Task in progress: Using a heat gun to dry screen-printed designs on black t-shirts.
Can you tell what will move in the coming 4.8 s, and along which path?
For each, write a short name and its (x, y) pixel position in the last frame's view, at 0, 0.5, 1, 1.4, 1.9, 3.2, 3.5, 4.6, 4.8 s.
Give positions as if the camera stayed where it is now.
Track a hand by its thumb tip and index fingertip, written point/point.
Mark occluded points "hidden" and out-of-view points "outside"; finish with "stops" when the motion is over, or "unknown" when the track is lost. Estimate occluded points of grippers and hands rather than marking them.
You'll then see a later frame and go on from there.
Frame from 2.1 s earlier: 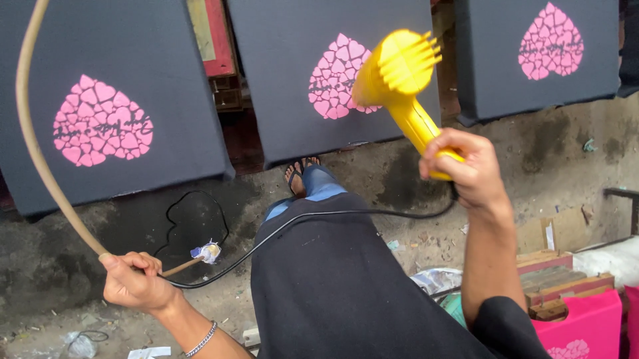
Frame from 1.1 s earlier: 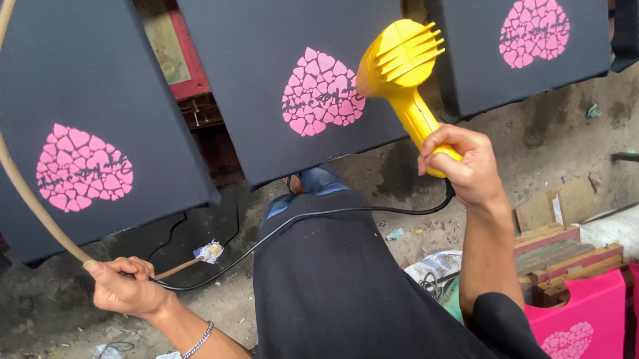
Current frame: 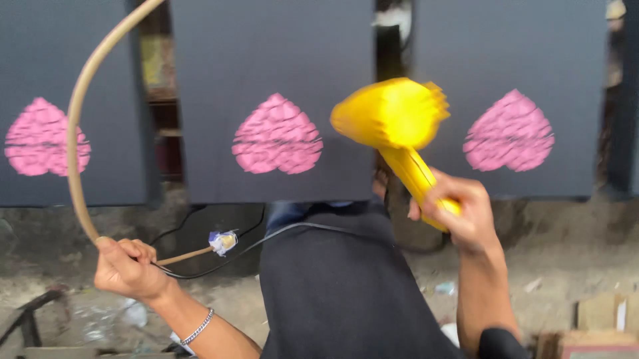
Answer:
yellow heat gun: (399, 133) (244, 97) (249, 98) (237, 89) (257, 96) (229, 105) (263, 114) (283, 120) (276, 125)
beige power cable: (73, 140) outside outside outside outside outside outside outside outside
left hand: (101, 241)/(136, 259) outside/(7, 288) outside outside outside outside outside outside/(6, 243) outside/(4, 239)
right hand: (423, 205)/(427, 215) (272, 170)/(270, 179) (276, 177)/(270, 182) (261, 166)/(257, 175) (280, 173)/(276, 187) (257, 178)/(253, 186) (284, 191)/(279, 195) (297, 196)/(292, 202) (289, 199)/(284, 205)

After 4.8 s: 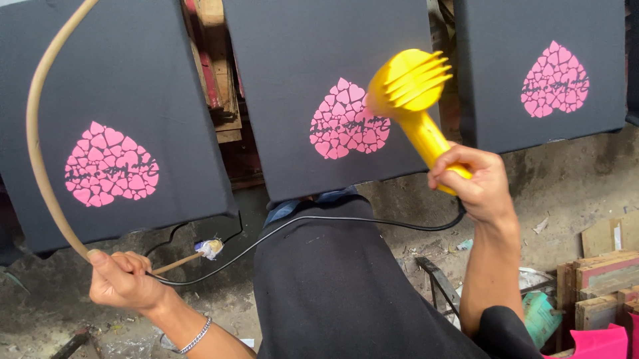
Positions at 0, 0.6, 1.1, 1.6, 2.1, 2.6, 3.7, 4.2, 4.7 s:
yellow heat gun: (412, 104) (387, 103) (396, 105) (370, 113) (417, 110) (349, 124) (353, 136) (412, 130) (356, 146)
beige power cable: (33, 140) (27, 165) (38, 154) (33, 171) (47, 154) (39, 167) (34, 173) (49, 160) (44, 168)
left hand: (95, 255)/(133, 272) (90, 275)/(129, 292) (94, 261)/(133, 280) (96, 271)/(135, 288) (101, 254)/(138, 274) (100, 266)/(137, 282) (94, 267)/(135, 285) (103, 253)/(139, 270) (102, 266)/(140, 283)
right hand: (435, 172)/(435, 177) (419, 170)/(417, 173) (421, 172)/(423, 177) (410, 176)/(407, 184) (441, 178)/(442, 181) (395, 186)/(391, 191) (397, 196)/(395, 202) (438, 199)/(436, 202) (397, 207)/(394, 213)

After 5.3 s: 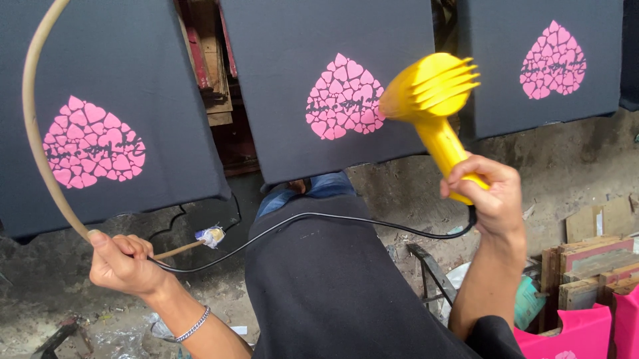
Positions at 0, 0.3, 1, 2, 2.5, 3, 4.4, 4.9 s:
yellow heat gun: (430, 110) (355, 116) (432, 116) (376, 149) (391, 121) (410, 134) (442, 90) (383, 135)
beige power cable: (32, 130) (26, 141) (39, 133) (43, 146) (41, 134) (53, 111) (38, 104) (24, 114)
left hand: (94, 235)/(133, 253) (92, 242)/(133, 260) (100, 230)/(137, 249) (103, 237)/(141, 257) (103, 230)/(141, 251) (112, 221)/(150, 244) (104, 218)/(141, 242) (91, 221)/(132, 243)
right hand: (452, 182)/(450, 182) (394, 185)/(390, 190) (457, 186)/(455, 189) (428, 205)/(424, 212) (427, 189)/(425, 196) (447, 199)/(447, 206) (466, 162)/(461, 171) (429, 191)/(431, 198)

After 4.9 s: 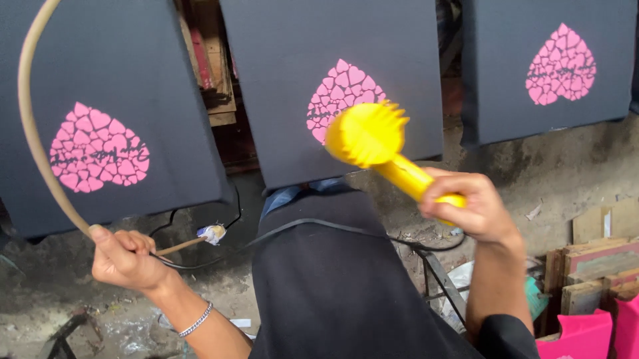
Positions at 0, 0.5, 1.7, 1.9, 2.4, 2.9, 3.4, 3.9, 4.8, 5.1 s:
yellow heat gun: (380, 150) (292, 140) outside outside outside outside outside outside outside outside
beige power cable: (30, 130) outside outside outside outside outside outside outside outside outside
left hand: (96, 231)/(136, 251) (26, 264)/(78, 281) outside outside outside outside outside outside outside outside
right hand: (424, 208)/(426, 214) (343, 206)/(344, 208) outside outside outside outside outside outside outside outside

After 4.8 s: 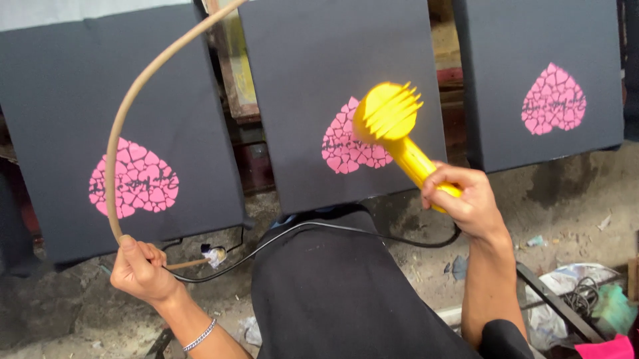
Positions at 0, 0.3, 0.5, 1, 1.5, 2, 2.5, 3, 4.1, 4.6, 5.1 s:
yellow heat gun: (393, 133) (410, 127) (419, 112) (426, 125) (383, 135) (400, 134) (426, 139) (358, 152) (358, 155) (432, 145) (396, 159)
beige power cable: (114, 135) (114, 121) (120, 115) (121, 107) (124, 123) (126, 125) (139, 122) (119, 142) (125, 144) (141, 140) (136, 146)
left hand: (124, 237)/(155, 262) (124, 228)/(154, 259) (127, 224)/(155, 253) (128, 220)/(157, 251) (133, 226)/(162, 254) (137, 230)/(166, 259) (145, 221)/(171, 250) (133, 245)/(163, 271) (141, 243)/(169, 268) (149, 237)/(175, 263) (147, 242)/(173, 267)
right hand: (425, 189)/(425, 199) (436, 187)/(435, 195) (434, 177)/(433, 181) (455, 185)/(456, 194) (411, 195)/(410, 201) (428, 193)/(425, 198) (444, 200)/(443, 207) (398, 211)/(395, 215) (398, 216)/(395, 218) (453, 209)/(449, 211) (423, 219)/(420, 224)

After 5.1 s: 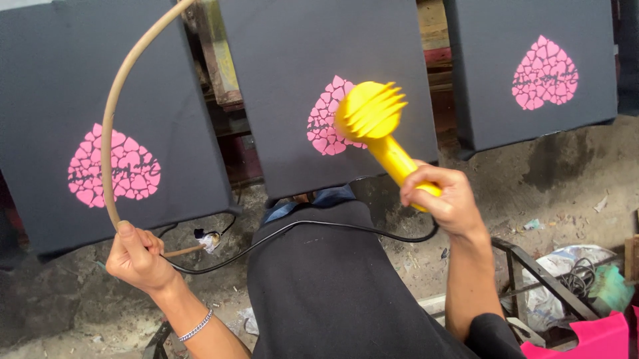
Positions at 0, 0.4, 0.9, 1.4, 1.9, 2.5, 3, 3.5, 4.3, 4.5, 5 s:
yellow heat gun: (378, 132) (346, 143) (433, 118) (366, 141) (380, 136) (412, 139) (366, 160) (365, 152) (382, 150) (378, 139) (409, 144)
beige power cable: (107, 125) (97, 139) (115, 125) (107, 136) (98, 139) (109, 131) (100, 146) (102, 158) (99, 142) (103, 135) (97, 119)
left hand: (123, 224)/(154, 250) (118, 240)/(151, 264) (128, 223)/(158, 249) (124, 229)/(155, 256) (118, 236)/(149, 259) (124, 223)/(154, 249) (118, 234)/(149, 260) (118, 234)/(150, 258) (116, 227)/(147, 253) (119, 221)/(148, 248) (115, 215)/(144, 241)
right hand: (408, 193)/(404, 198) (388, 199)/(385, 205) (454, 185)/(450, 184) (397, 198)/(396, 205) (412, 196)/(407, 201) (435, 204)/(433, 205) (405, 212)/(405, 218) (405, 208)/(403, 213) (415, 207)/(418, 214) (411, 197)/(409, 205) (439, 208)/(440, 216)

